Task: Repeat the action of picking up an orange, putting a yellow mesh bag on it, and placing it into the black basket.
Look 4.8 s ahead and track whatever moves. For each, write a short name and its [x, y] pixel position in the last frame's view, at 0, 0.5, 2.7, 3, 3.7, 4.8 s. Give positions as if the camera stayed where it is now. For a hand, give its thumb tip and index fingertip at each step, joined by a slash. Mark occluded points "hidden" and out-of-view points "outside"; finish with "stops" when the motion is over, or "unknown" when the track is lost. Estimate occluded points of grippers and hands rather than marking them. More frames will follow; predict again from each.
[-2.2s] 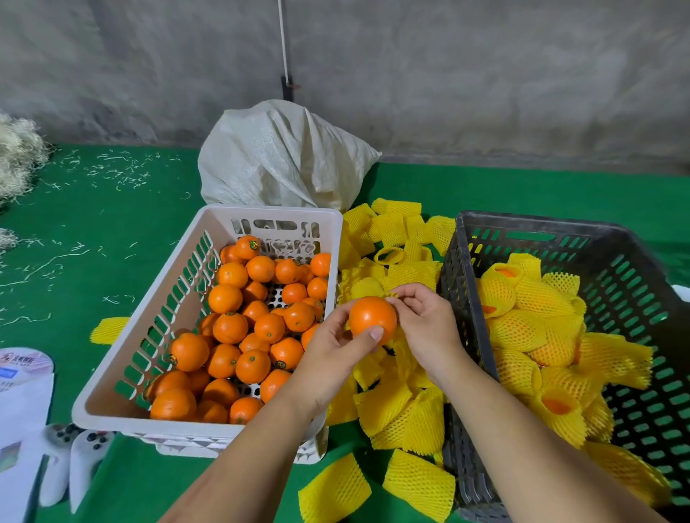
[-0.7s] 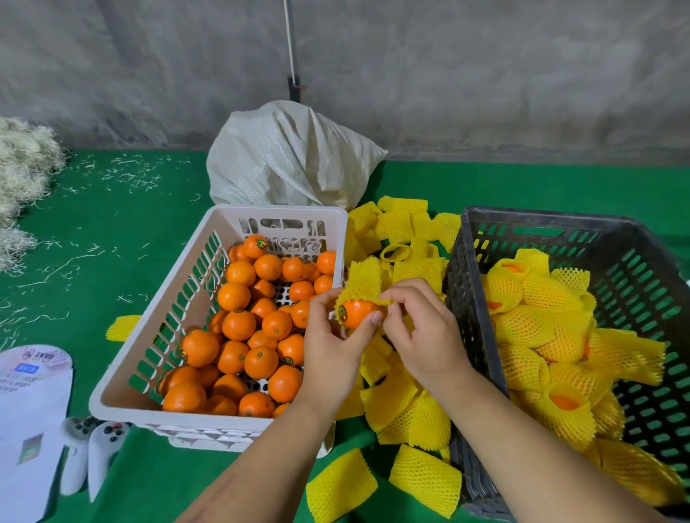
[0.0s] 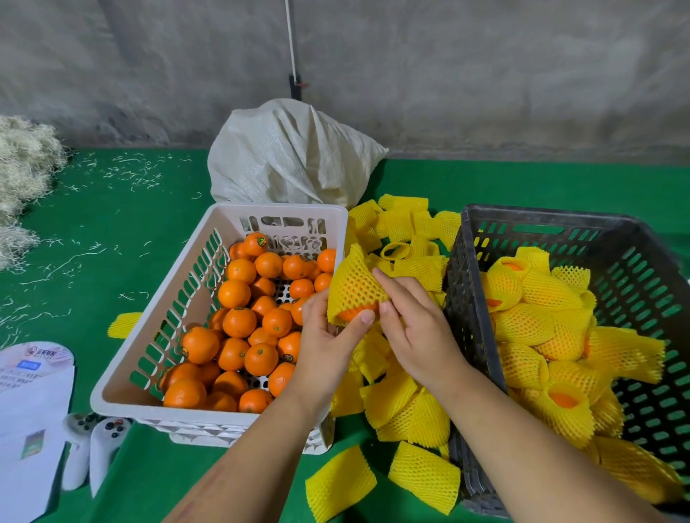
orange: [356, 303] [363, 309] [597, 373] stops
yellow foam mesh sleeve: [355, 286] [362, 300] [591, 376] stops
orange: [284, 380] [284, 380] hidden hidden hidden [364, 322]
right hand: [381, 301]/[376, 267] [377, 325]/[381, 275] [417, 324]/[422, 285] [399, 372]/[411, 360] [386, 364]/[391, 346] [395, 293]/[401, 298]

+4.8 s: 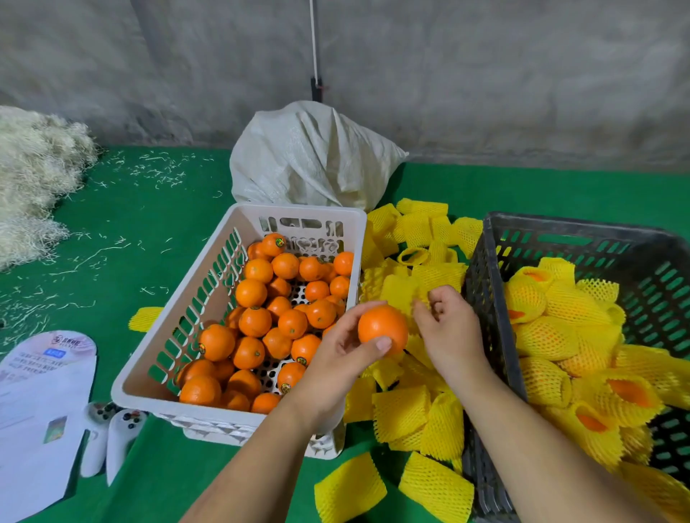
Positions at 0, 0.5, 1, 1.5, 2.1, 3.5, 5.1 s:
orange: [383, 329] [385, 327] [389, 324] [380, 312] [365, 314] [385, 305] [553, 273]
yellow foam mesh sleeve: [403, 294] [388, 293] [402, 286] [397, 285] [379, 291] [387, 288] [552, 273]
left hand: [391, 329]/[382, 301] [398, 329]/[381, 302] [395, 322]/[370, 291] [387, 322]/[355, 280] [377, 319]/[347, 291] [390, 315]/[361, 278] [331, 301]/[325, 282]
right hand: [413, 301]/[420, 305] [401, 307]/[401, 304] [400, 307]/[393, 299] [381, 323]/[388, 302] [383, 326]/[383, 305] [392, 314]/[395, 278] [493, 267]/[549, 255]

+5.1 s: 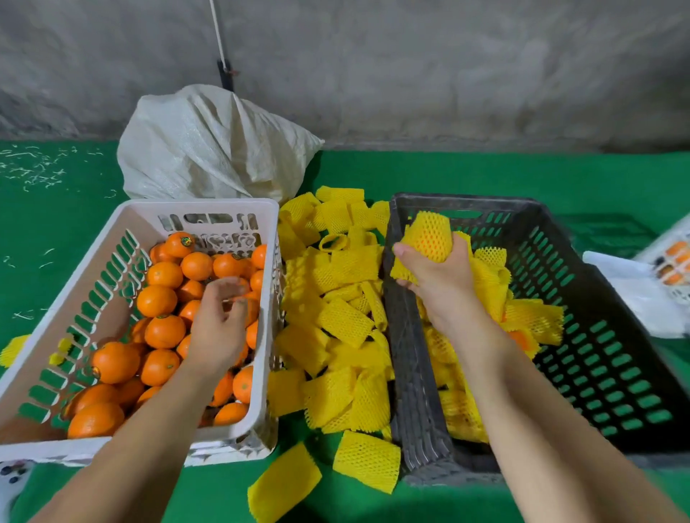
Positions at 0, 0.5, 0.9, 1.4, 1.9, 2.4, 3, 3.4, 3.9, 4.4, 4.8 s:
orange: [428, 244] [480, 254] stops
yellow foam mesh sleeve: [425, 244] [493, 258] stops
orange: [245, 384] [243, 362] [241, 344] [239, 321] [228, 305] [271, 311] [263, 295] [298, 329] [303, 348] [259, 308] [287, 310]
yellow foam mesh sleeve: hidden hidden hidden hidden hidden [295, 362] [292, 291] [304, 282] [304, 290] [270, 276] [282, 273]
right hand: [392, 245]/[442, 229] [419, 258]/[428, 235] [313, 369]/[304, 330] [344, 395]/[335, 382] [333, 400]/[339, 385] [304, 358]/[299, 358] [315, 297]/[311, 266] [334, 298]/[334, 291] [331, 303]/[329, 290] [309, 301]/[308, 296] [322, 284]/[323, 285]

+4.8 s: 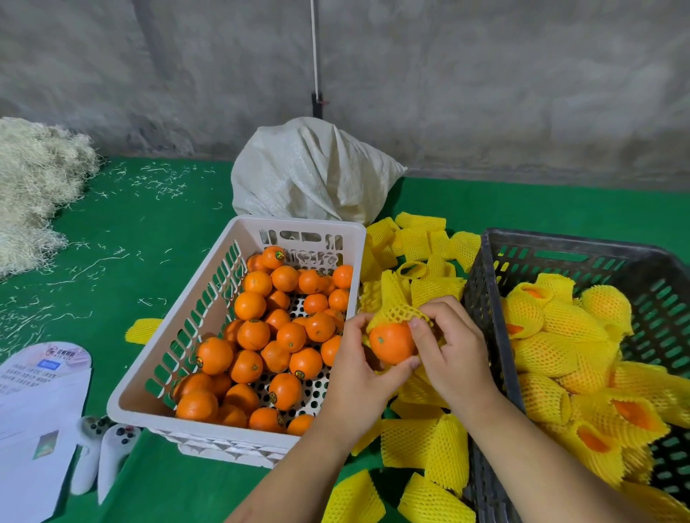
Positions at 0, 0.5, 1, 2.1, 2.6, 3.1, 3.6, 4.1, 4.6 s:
orange: [394, 340] [367, 327] [371, 318] [381, 322] [450, 298] [636, 341] stops
yellow foam mesh sleeve: [396, 304] [371, 308] [371, 309] [382, 317] [451, 299] [640, 341] stops
orange: [302, 426] hidden hidden hidden hidden hidden [318, 379] [339, 323] [378, 330]
yellow foam mesh sleeve: [406, 443] [406, 443] [406, 443] [406, 443] [406, 443] [406, 443] [404, 447] [417, 443] [406, 350]
left hand: [420, 353]/[384, 313] [388, 341]/[356, 301] [374, 340]/[356, 307] [382, 338]/[363, 293] [368, 341]/[360, 299] unknown
right hand: [416, 316]/[415, 316] [394, 339]/[393, 313] [382, 353]/[390, 316] [373, 340]/[385, 294] [429, 297]/[433, 294] [478, 283]/[500, 270] [394, 446]/[372, 427] [360, 412]/[364, 399] [402, 318]/[402, 306]

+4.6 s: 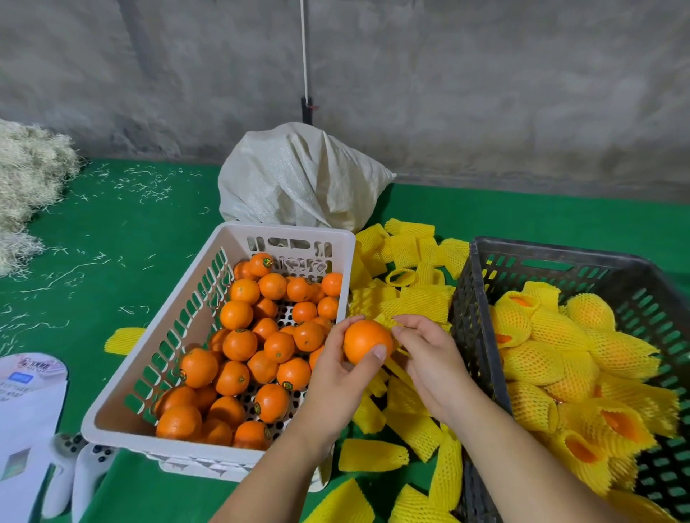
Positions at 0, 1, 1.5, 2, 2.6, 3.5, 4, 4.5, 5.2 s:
orange: [368, 343] [366, 346] [387, 366] [359, 344] [373, 336] [362, 332] [370, 330] [388, 335] [543, 398]
yellow foam mesh sleeve: [397, 367] [397, 362] [394, 336] [375, 307] [374, 307] [367, 317] [370, 326] [387, 339] [673, 451]
left hand: [385, 343]/[368, 314] [380, 341]/[367, 309] [391, 363]/[397, 337] [381, 343]/[345, 301] [391, 349]/[360, 316] [375, 342]/[352, 314] [383, 349]/[354, 309] [396, 356]/[367, 313] unknown
right hand: [392, 330]/[392, 317] [394, 327]/[389, 336] [395, 339]/[393, 335] [389, 332]/[392, 325] [400, 321]/[390, 306] [396, 338]/[385, 325] [399, 342]/[385, 294] [372, 336]/[377, 309] [504, 302]/[544, 279]

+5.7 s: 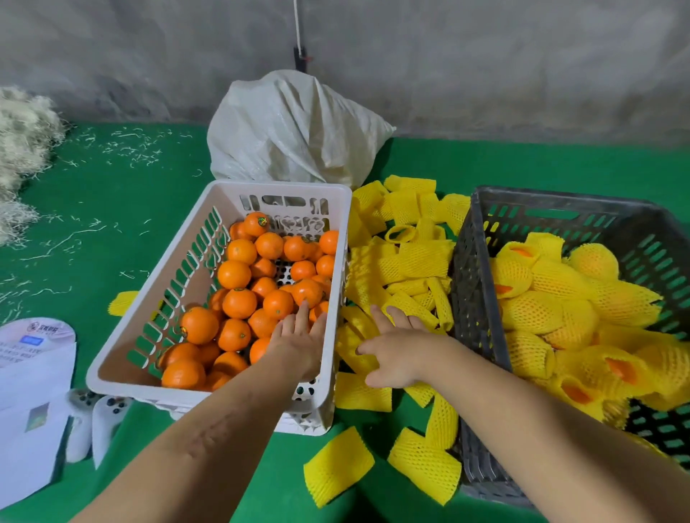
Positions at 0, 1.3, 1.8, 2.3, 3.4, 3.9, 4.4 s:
orange: hidden [296, 286] [355, 318] [369, 325] [382, 310] [360, 314] [385, 311]
yellow foam mesh sleeve: [363, 393] [368, 333] [391, 320] [400, 310] [390, 269] [368, 282] [374, 285]
left hand: [314, 362]/[320, 310] [318, 294]/[282, 268] [366, 321]/[355, 293] [354, 294]/[375, 291] [404, 334]/[378, 275] [401, 327]/[345, 288] [404, 333]/[369, 284]
right hand: [369, 372]/[358, 342] [367, 319]/[368, 313] [394, 305]/[393, 285] [396, 299]/[398, 303] [406, 287]/[401, 279] [399, 305]/[392, 291] [415, 283]/[403, 281]

